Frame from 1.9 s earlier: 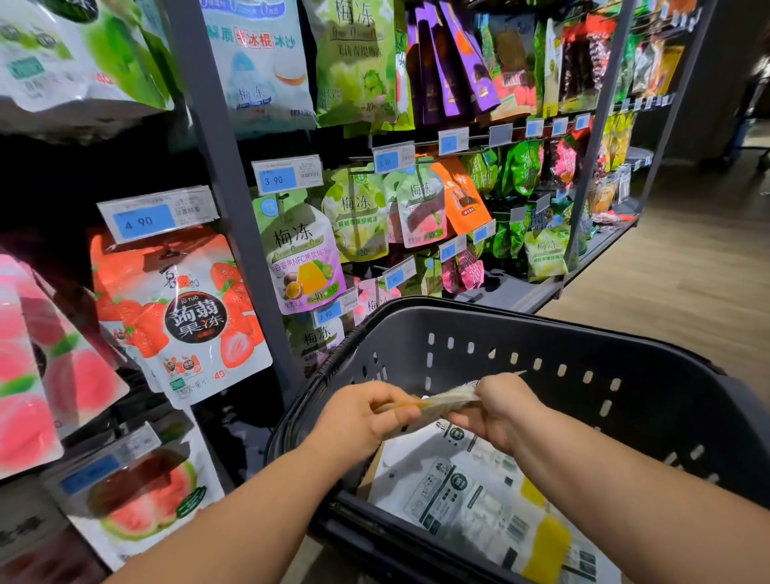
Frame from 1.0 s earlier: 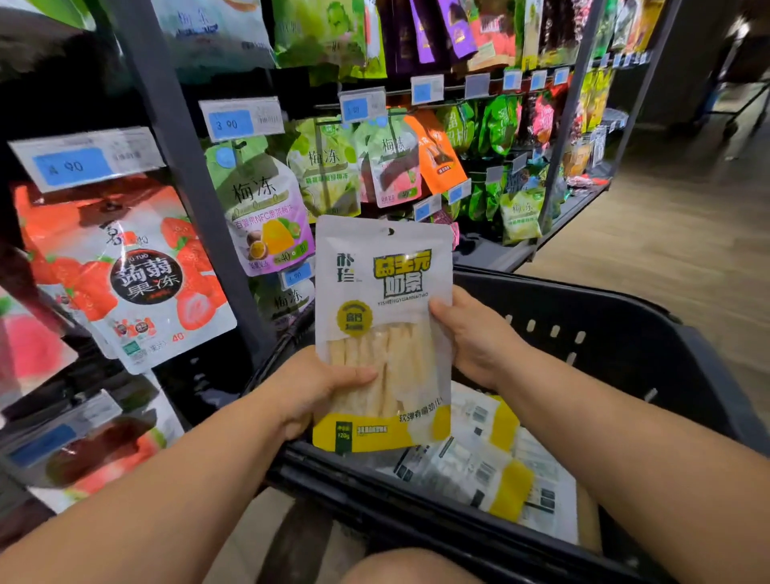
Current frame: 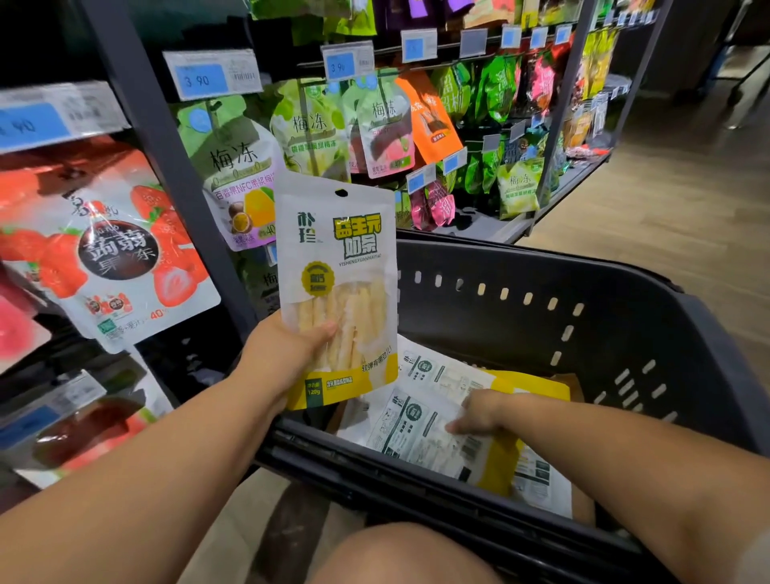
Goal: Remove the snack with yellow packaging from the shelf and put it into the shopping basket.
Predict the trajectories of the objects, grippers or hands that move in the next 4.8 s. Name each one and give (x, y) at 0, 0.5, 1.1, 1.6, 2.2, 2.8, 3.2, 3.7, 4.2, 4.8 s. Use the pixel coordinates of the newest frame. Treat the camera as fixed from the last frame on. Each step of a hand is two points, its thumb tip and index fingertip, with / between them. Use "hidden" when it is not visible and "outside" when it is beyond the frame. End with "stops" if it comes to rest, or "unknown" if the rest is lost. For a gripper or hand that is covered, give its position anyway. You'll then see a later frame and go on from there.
white and yellow milk stick snack pouch: (338, 291) (334, 290) (331, 293) (321, 302) (317, 303) (321, 302) (341, 301) (344, 293) (285, 252) outside
white and yellow milk stick snack pouch: (439, 436) (439, 355) (434, 237) (391, 252) (369, 255) (368, 250) (380, 264) (413, 263) (448, 156) outside
left hand: (335, 323)/(330, 313) (331, 319)/(324, 309) (339, 316)/(327, 308) (336, 316)/(342, 305) (339, 311)/(348, 300) (348, 306)/(349, 298) (362, 314)/(362, 301) (343, 318)/(347, 309) (273, 276)/(282, 261) outside
right hand: (443, 421)/(467, 409) (461, 337)/(471, 341) (480, 251)/(472, 256) (442, 265)/(433, 272) (362, 301)/(409, 253) (331, 308)/(406, 251) (337, 326)/(372, 266) (407, 289)/(413, 267) (461, 216)/(454, 200) (117, 266)/(122, 228)

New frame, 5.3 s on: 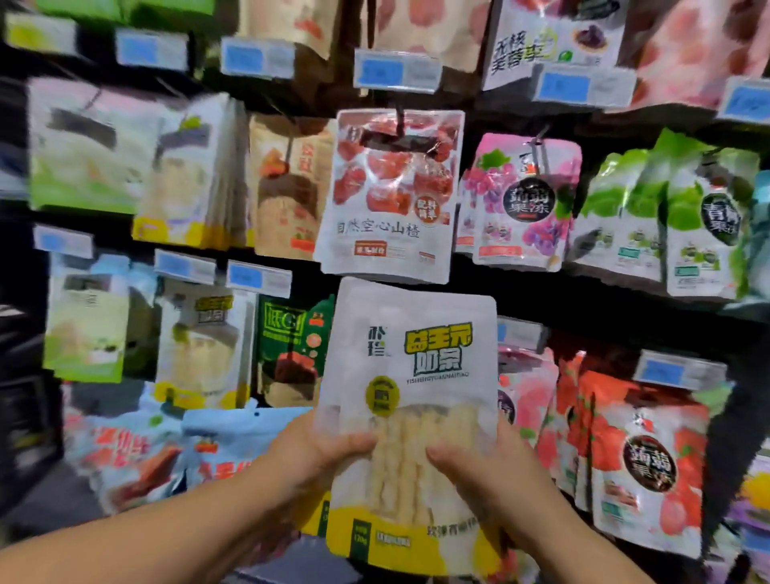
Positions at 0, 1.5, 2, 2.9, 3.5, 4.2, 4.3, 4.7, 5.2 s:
white and yellow milk stick snack pouch: (315, 482) outside outside (15, 394) (74, 368) (105, 355) (107, 354) (129, 344) (141, 344)
white and yellow milk stick snack pouch: (411, 424) (163, 363) (167, 356) (165, 328) hidden hidden hidden hidden hidden
left hand: (397, 465)/(379, 415) outside outside (47, 408)/(61, 404) (109, 395)/(97, 397) (130, 385)/(114, 388) (130, 384)/(110, 385) (143, 385)/(116, 371) (163, 395)/(132, 388)
right hand: (431, 455)/(428, 417) (171, 382)/(187, 363) (157, 369)/(190, 356) (94, 404)/(117, 403) (122, 402)/(130, 387) (145, 391)/(149, 373) (146, 388)/(151, 370) (164, 377)/(170, 365) (183, 391)/(190, 410)

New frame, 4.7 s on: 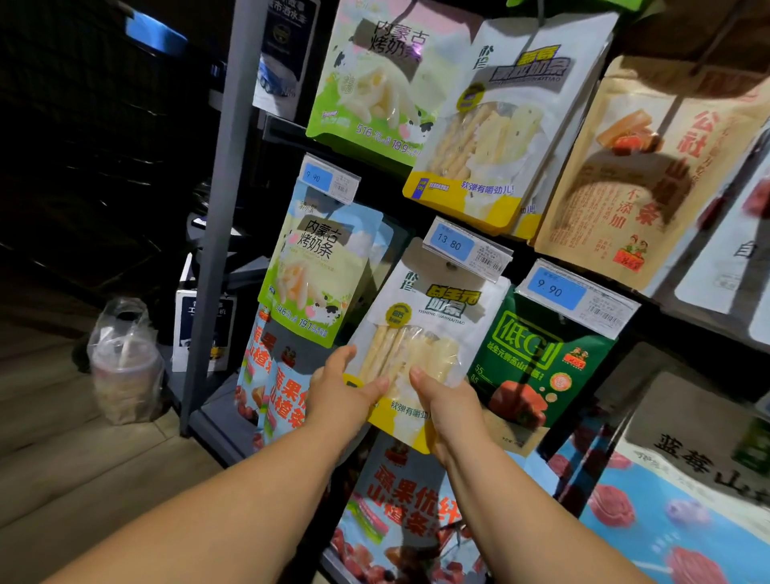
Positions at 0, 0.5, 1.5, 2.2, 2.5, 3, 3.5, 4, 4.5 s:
white and yellow milk stick snack pouch: (423, 341) (425, 340) (564, 432) hidden hidden hidden hidden hidden hidden
left hand: (385, 375)/(353, 342) (395, 390)/(357, 363) outside unknown
right hand: (406, 372)/(416, 361) (414, 393)/(415, 418) outside unknown

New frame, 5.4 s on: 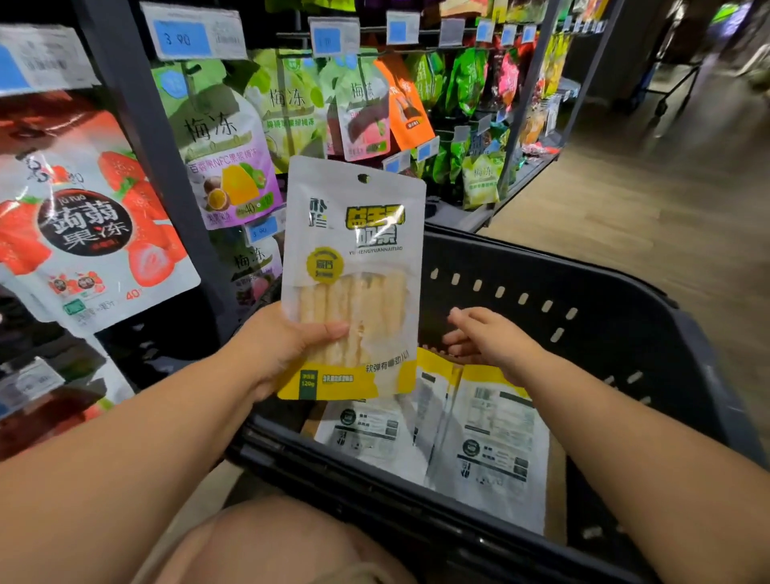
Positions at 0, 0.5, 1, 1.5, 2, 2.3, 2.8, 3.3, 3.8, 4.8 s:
white and yellow milk stick snack pouch: (351, 283) (362, 303) (363, 304) (359, 301) (357, 300) (357, 299) (356, 298) (351, 281) (344, 265) outside
white and yellow milk stick snack pouch: (494, 440) (506, 448) (455, 433) (446, 428) (456, 400) (446, 403) (438, 409) (467, 397) (487, 266) outside
left hand: (347, 332)/(346, 306) (363, 342)/(350, 328) (365, 348)/(353, 328) (364, 337)/(345, 329) (365, 350)/(348, 328) (362, 346)/(348, 328) (361, 341)/(347, 324) (351, 329)/(346, 311) (344, 312)/(342, 293) outside
right hand: (449, 309)/(445, 319) (495, 415)/(529, 393) (469, 420)/(508, 405) (454, 405)/(470, 423) (466, 349)/(469, 316) (453, 372)/(447, 370) (441, 401)/(441, 386) (453, 358)/(468, 363) (520, 254)/(524, 267) (193, 86)/(213, 126)

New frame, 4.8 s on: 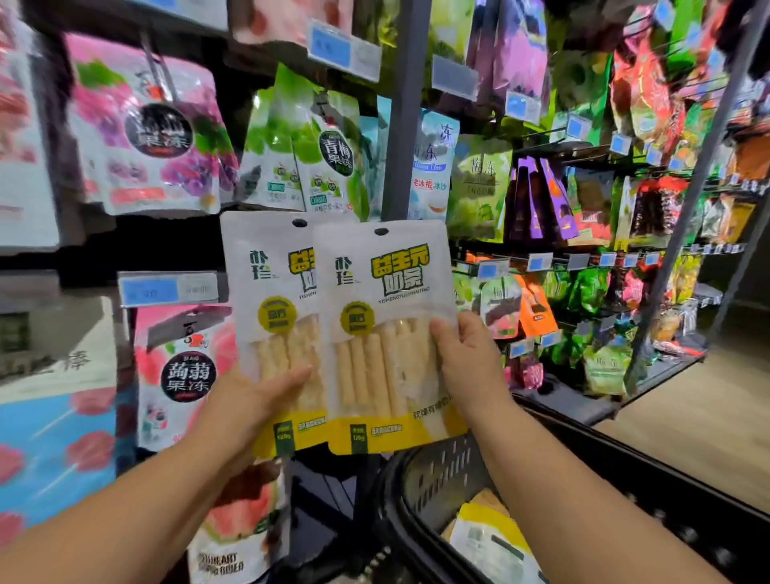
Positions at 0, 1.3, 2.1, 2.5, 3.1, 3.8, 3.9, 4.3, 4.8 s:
white and yellow milk stick snack pouch: (286, 334) hidden hidden hidden hidden outside outside outside outside
white and yellow milk stick snack pouch: (389, 337) outside outside outside outside hidden hidden hidden hidden
left hand: (314, 372)/(303, 364) outside unknown
right hand: (435, 319)/(435, 335) outside outside outside outside outside outside outside outside

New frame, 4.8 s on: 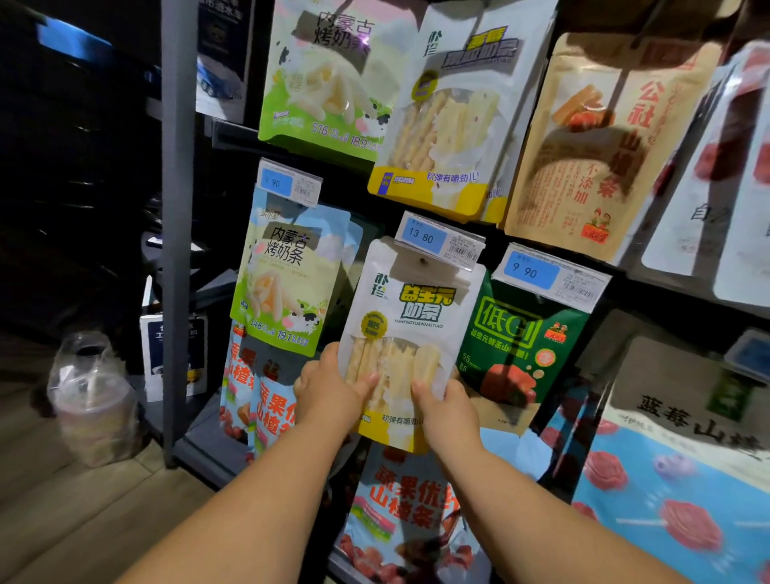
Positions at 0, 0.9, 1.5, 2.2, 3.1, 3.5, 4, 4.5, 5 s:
white and yellow milk stick snack pouch: (407, 343) (443, 362) hidden hidden hidden hidden hidden hidden hidden
left hand: (372, 368)/(335, 342) (706, 517)/(689, 520) unknown
right hand: (418, 376)/(426, 391) outside unknown

